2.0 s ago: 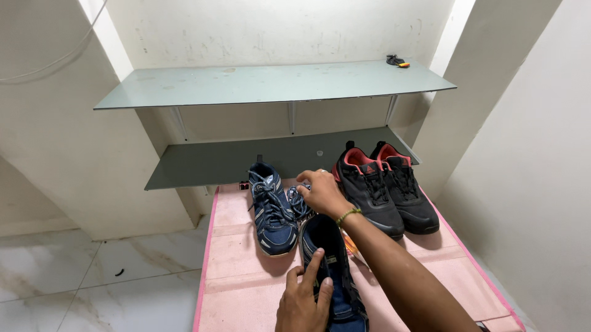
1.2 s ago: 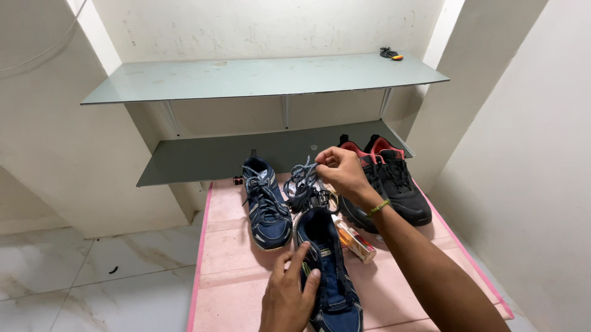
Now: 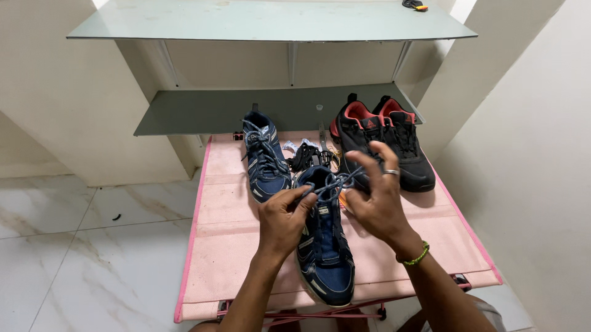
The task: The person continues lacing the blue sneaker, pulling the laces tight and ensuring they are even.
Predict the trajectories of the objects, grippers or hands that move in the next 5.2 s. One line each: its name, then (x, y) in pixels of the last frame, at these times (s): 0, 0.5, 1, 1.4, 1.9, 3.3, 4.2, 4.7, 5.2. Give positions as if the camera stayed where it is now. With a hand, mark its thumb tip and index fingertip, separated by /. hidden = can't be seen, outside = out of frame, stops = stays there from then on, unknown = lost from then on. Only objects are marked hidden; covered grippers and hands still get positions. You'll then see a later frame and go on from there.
blue sneaker with green logo: (323, 235) (323, 235) (323, 235) (323, 235) (323, 235) (323, 218) stops
blue-gray shoelace: (334, 186) (341, 190) (345, 202) (345, 197) (349, 203) (355, 203) (359, 208) stops
left hand: (314, 192)/(312, 186) (310, 201)/(309, 197) (318, 211)/(320, 203) (338, 218)/(334, 216) (332, 229)/(327, 229) (335, 232)/(336, 222) (333, 251)/(334, 244) (326, 249)/(333, 248) (334, 249)/(335, 244)
right hand: (348, 189)/(348, 152) (354, 186)/(353, 175) (359, 200)/(357, 200) (334, 222)/(332, 199) (336, 223)/(331, 221) (360, 203)/(356, 197) (351, 246)/(347, 244) (346, 246)/(351, 250) (349, 248)/(349, 245)

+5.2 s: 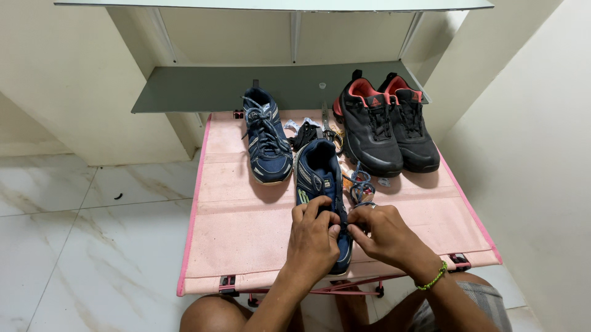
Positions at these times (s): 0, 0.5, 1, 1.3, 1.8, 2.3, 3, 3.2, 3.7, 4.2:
left hand: (335, 228)/(337, 224) (335, 229)/(337, 220) (336, 230)/(336, 222) (336, 230)/(336, 222) (337, 229)/(336, 222) (336, 230)/(337, 222) (341, 229)/(339, 222) (340, 225)/(340, 218) (350, 223)/(350, 217) (326, 205)/(326, 204)
right hand: (351, 228)/(350, 224) (345, 224)/(351, 226) (349, 229)/(350, 225) (347, 227)/(351, 227) (349, 231)/(348, 220) (349, 226)/(350, 227) (351, 225)/(348, 222) (360, 222)/(357, 220) (354, 226)/(349, 218) (366, 215)/(357, 206)

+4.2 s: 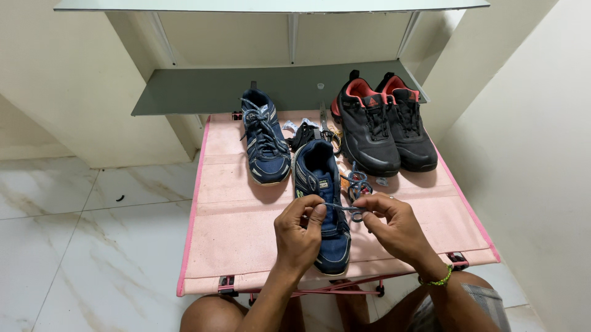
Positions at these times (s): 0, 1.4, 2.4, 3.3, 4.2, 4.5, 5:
blue-gray shoelace: (356, 200) (355, 188) (356, 188) (351, 193) (350, 212) (353, 221) (357, 216)
left hand: (323, 205)/(324, 203) (335, 211)/(336, 212) (340, 220)/(337, 202) (322, 236)/(341, 202) (300, 226)/(316, 219) (328, 212)/(329, 208) (333, 221)/(333, 219)
right hand: (363, 214)/(354, 205) (338, 221)/(340, 211) (337, 212)/(333, 207) (343, 207)/(340, 202) (358, 185)/(354, 183) (357, 195)/(352, 192) (350, 225)/(352, 223)

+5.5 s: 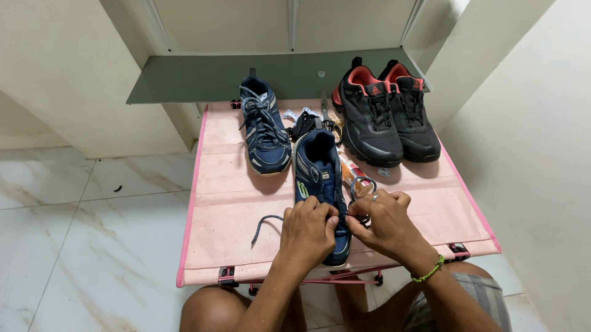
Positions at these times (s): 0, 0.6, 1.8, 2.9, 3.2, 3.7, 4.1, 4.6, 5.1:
blue-gray shoelace: (357, 203) (357, 197) (354, 234) (354, 240) (354, 240) (358, 246) (360, 245) (355, 248) (360, 247)

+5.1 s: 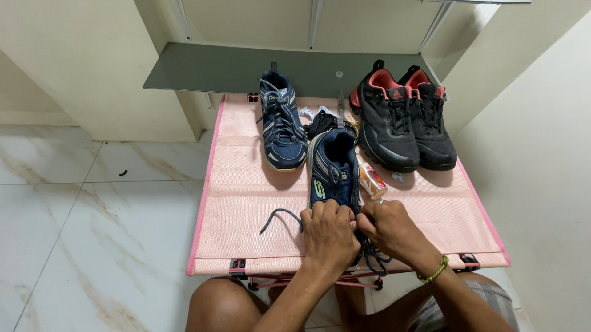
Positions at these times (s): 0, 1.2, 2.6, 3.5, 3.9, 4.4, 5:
left hand: (352, 223)/(348, 221) (356, 224)/(353, 220) (354, 215)/(358, 210) stops
right hand: (360, 216)/(373, 226) (359, 201)/(365, 217) (363, 220)/(364, 215) (363, 217)/(362, 215) (354, 213)/(367, 224) (359, 218)/(359, 214) (355, 213)/(365, 225)

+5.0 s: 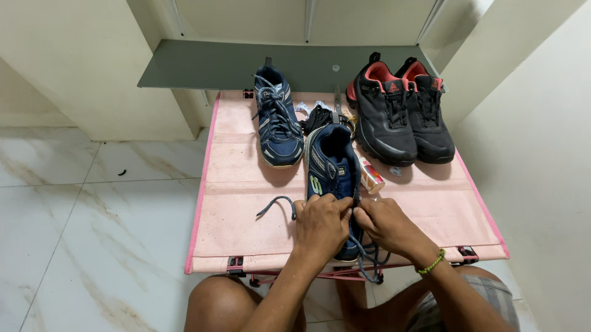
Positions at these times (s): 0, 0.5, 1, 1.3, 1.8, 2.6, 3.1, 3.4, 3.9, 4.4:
left hand: (351, 210)/(354, 202) (351, 210)/(354, 201) (351, 211)/(354, 201) (351, 210)/(354, 204) (350, 210)/(353, 204) (352, 210)/(357, 201) (354, 211)/(354, 209) (346, 211)/(346, 207) (344, 203)/(344, 203) (351, 207)/(342, 207)
right hand: (351, 208)/(362, 220) (358, 213)/(362, 213) (357, 213)/(357, 210) (359, 212)/(364, 214) (364, 218)/(366, 210) (363, 198)/(367, 213) (364, 195)/(367, 214) (359, 195)/(364, 210) (357, 209)/(359, 209) (361, 204)/(357, 204)

